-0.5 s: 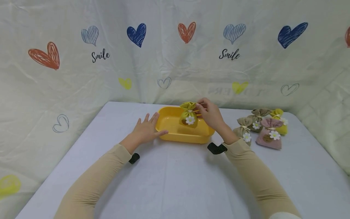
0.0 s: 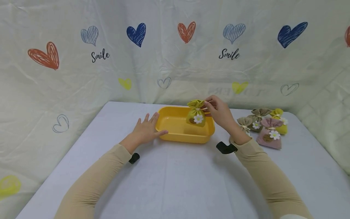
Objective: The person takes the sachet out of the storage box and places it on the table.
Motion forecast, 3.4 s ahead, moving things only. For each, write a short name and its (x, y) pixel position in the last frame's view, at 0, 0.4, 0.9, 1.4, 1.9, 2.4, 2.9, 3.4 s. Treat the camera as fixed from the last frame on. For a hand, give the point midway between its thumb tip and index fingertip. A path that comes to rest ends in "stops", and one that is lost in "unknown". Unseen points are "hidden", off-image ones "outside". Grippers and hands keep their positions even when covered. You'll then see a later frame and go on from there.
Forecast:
yellow drawstring sachet with white flower: (196, 114) (202, 115) (214, 117) (227, 118) (241, 116) (259, 117) (273, 121) (284, 126)
right hand: (208, 103) (216, 103) (228, 104) (243, 105) (259, 103) (280, 102) (295, 106) (307, 112)

